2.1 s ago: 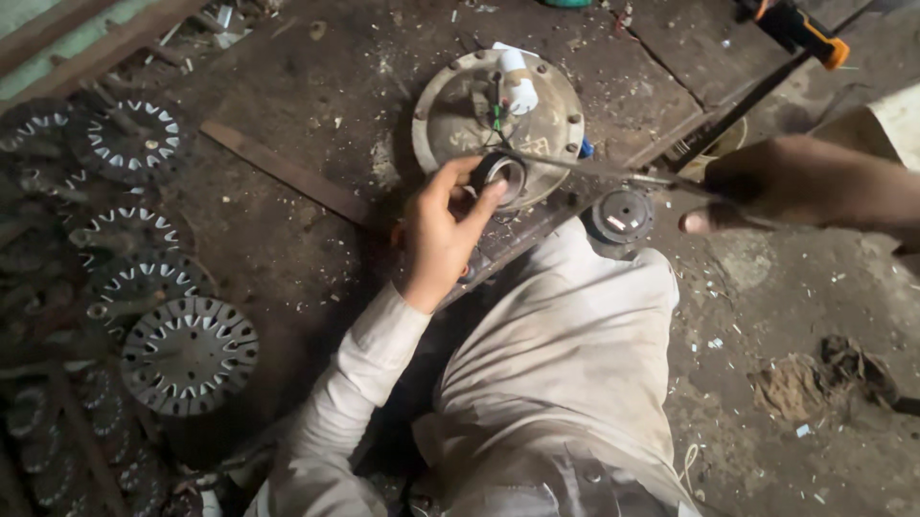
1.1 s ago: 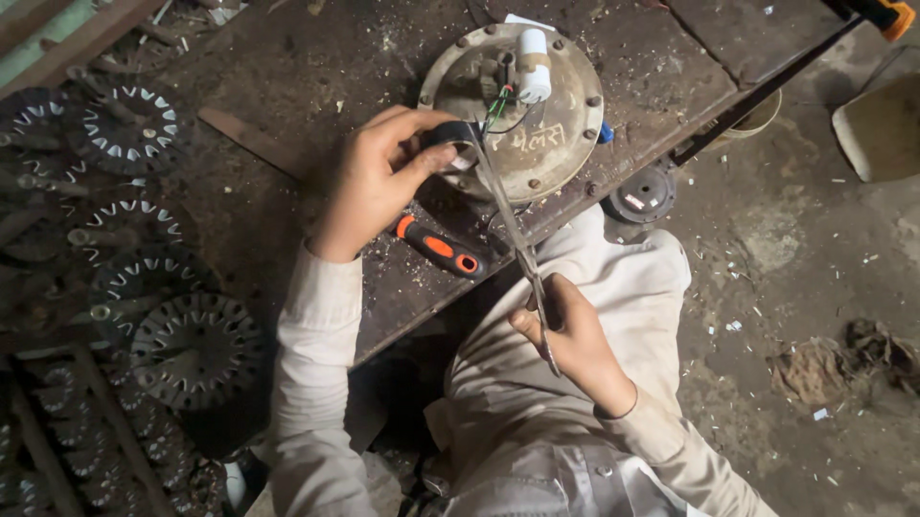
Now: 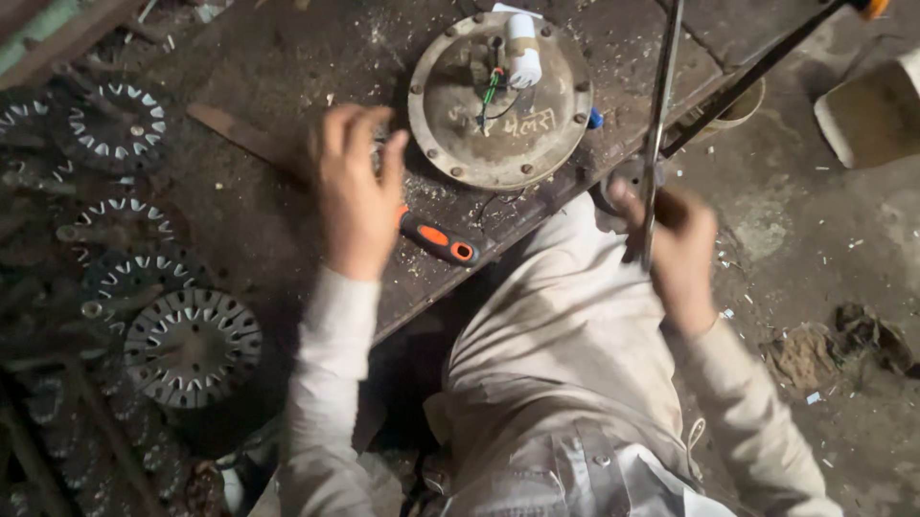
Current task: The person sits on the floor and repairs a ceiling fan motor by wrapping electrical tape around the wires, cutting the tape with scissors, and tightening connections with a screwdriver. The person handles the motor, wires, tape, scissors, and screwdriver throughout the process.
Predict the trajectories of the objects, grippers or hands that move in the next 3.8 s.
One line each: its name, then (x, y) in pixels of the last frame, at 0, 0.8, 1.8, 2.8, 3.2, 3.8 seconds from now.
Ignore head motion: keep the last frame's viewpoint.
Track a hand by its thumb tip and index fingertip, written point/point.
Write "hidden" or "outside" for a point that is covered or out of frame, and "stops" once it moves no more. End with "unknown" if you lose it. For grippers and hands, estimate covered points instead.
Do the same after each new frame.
large metal scissors: (654, 136) (627, 135) stops
left hand: (397, 136)/(382, 120) (475, 111)/(467, 116) (484, 91)/(486, 89) (477, 91)/(471, 57) (491, 92)/(474, 66) (485, 94)/(475, 65)
right hand: (614, 197)/(623, 213) (563, 113)/(560, 94) (513, 108)/(516, 78) (516, 101)/(524, 80) (528, 92)/(531, 62) (521, 90)/(520, 69)

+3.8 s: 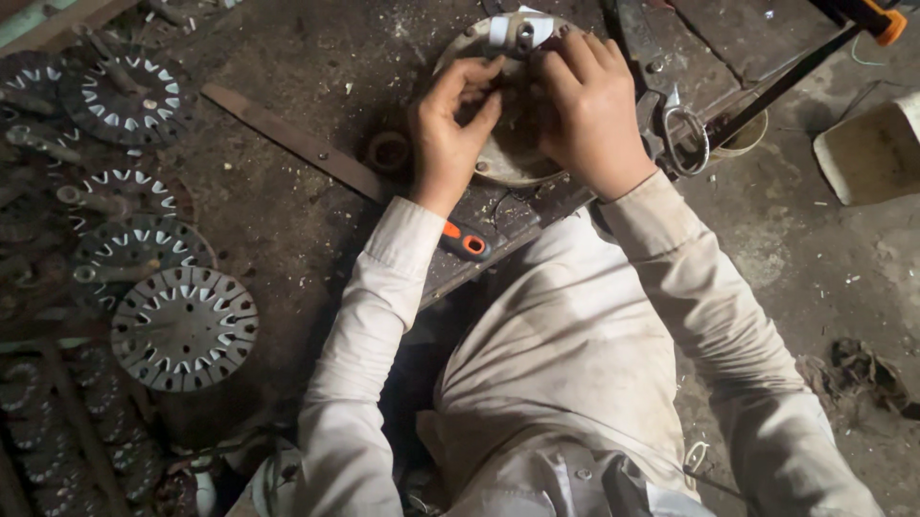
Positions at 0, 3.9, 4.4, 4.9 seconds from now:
round ceiling fan motor with capacitor and wires: (515, 103) (520, 122) (513, 121) (502, 114)

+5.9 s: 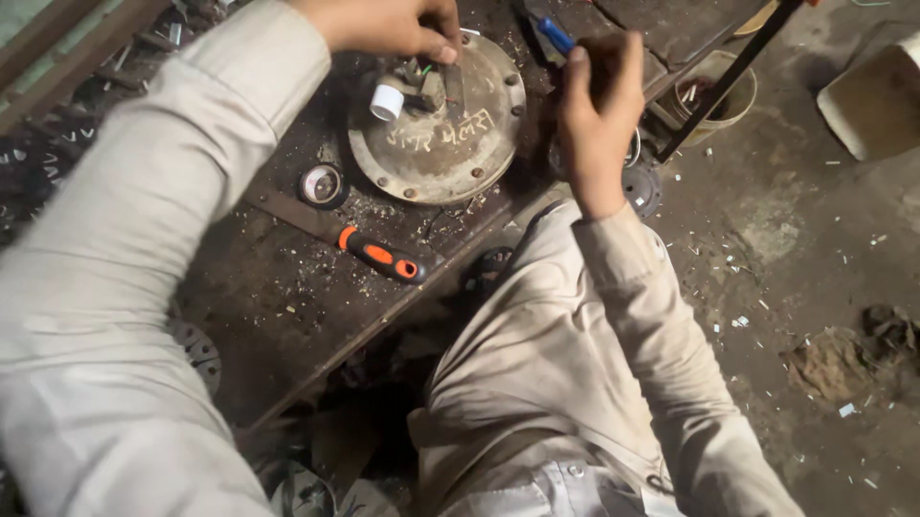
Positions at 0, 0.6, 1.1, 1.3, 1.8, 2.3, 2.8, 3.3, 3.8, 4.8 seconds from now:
left hand: (471, 68)/(477, 48) (468, 63)/(481, 32) (458, 96)/(473, 79) (459, 102)/(475, 87) (458, 130)/(407, 34) (446, 118)/(418, 33) (442, 123)/(424, 32) (440, 129)/(424, 39) (439, 127)/(425, 38) (446, 129)/(412, 47)
right hand: (569, 50)/(579, 44) (464, 68)/(481, 68) (462, 108)/(474, 99) (483, 114)/(479, 92) (491, 106)/(472, 95) (490, 116)/(473, 101) (513, 107)/(465, 93) (514, 102)/(468, 88) (504, 102)/(471, 81) (459, 105)/(464, 89)

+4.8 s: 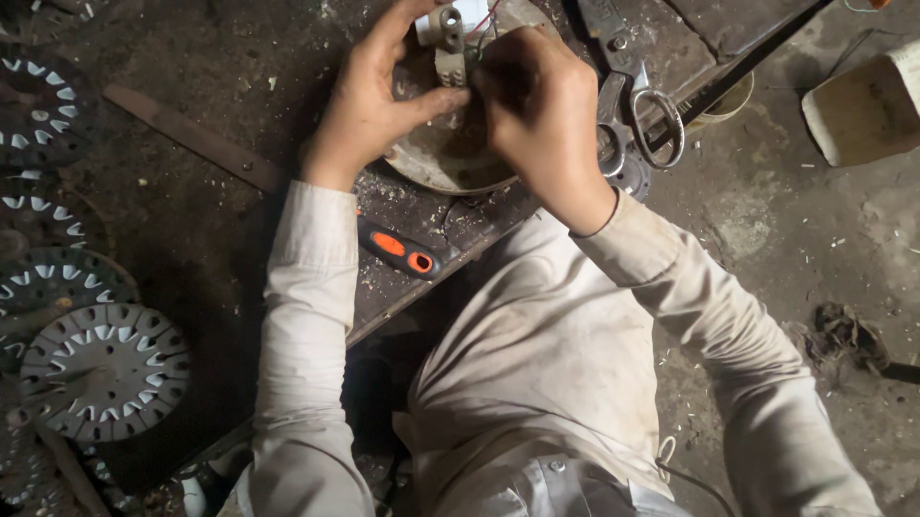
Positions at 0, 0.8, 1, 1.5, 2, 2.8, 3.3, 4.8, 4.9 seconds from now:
blue-handled screwdriver: hidden hidden hidden hidden hidden hidden (569, 62) (527, 152) (523, 156)
left hand: (463, 103)/(434, 1) (466, 101)/(441, 7) (466, 100)/(439, 4) (468, 102)/(439, 6) (471, 101)/(441, 6) (451, 109)/(474, 8) (456, 107)/(481, 24) stops
right hand: (485, 76)/(495, 59) (477, 71)/(514, 57) (479, 76)/(499, 58) (485, 73)/(499, 65) (496, 67)/(530, 35) (486, 58)/(525, 23) (571, 59)/(579, 30) (551, 194)/(558, 191) (545, 200)/(554, 193)

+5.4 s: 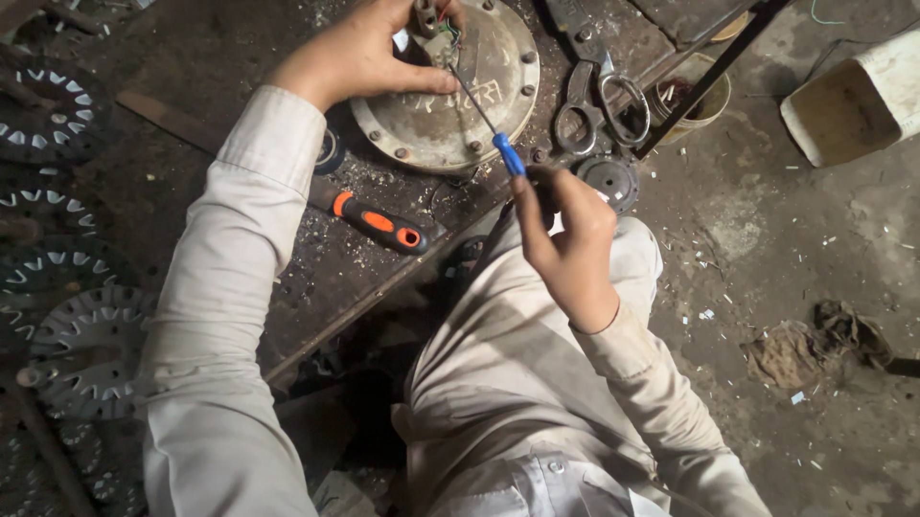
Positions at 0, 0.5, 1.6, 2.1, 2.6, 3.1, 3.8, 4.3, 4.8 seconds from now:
blue-handled screwdriver: (499, 139) (506, 123) (505, 97) (502, 100) (506, 111) (511, 115) (515, 116) (521, 122) (526, 128)
right hand: (522, 180)/(530, 171) (507, 146)/(533, 131) (516, 128)/(535, 117) (497, 129)/(517, 101) (493, 121)/(498, 97) (492, 102)/(482, 85) (490, 108)/(473, 81) (505, 124)/(472, 70) (516, 121)/(481, 65)

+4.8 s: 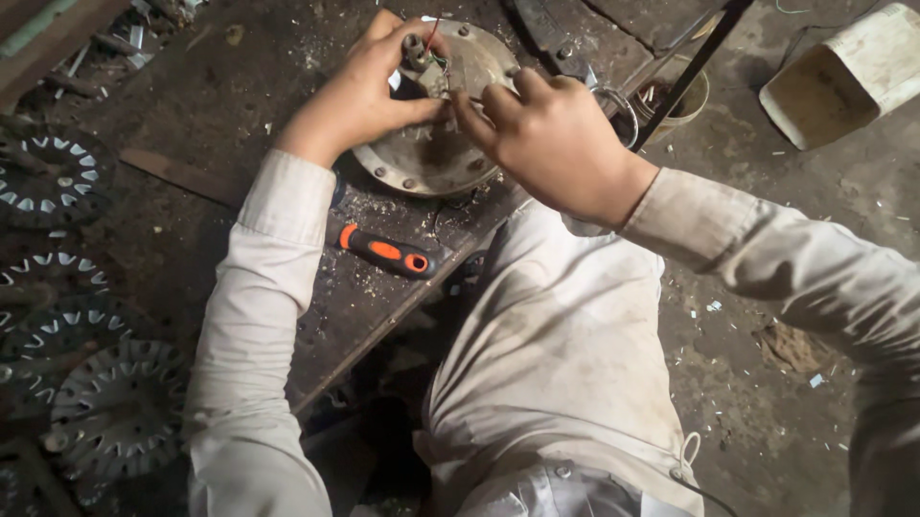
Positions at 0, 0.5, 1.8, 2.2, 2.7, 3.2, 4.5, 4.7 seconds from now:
blue-handled screwdriver: (520, 146) (526, 151) (483, 77) (506, 76) (500, 78) (540, 104) (478, 116) (475, 112)
left hand: (441, 112)/(440, 45) (450, 120)/(444, 47) (436, 119)/(437, 27) (439, 120)/(435, 27) (440, 118)/(436, 27) (456, 113)/(405, 41) stops
right hand: (509, 139)/(470, 91) (489, 127)/(461, 110) (470, 94)/(476, 63) (451, 90)/(462, 92) (455, 88)/(451, 81) (544, 110)/(541, 58) (503, 139)/(479, 114) (500, 138)/(475, 110)

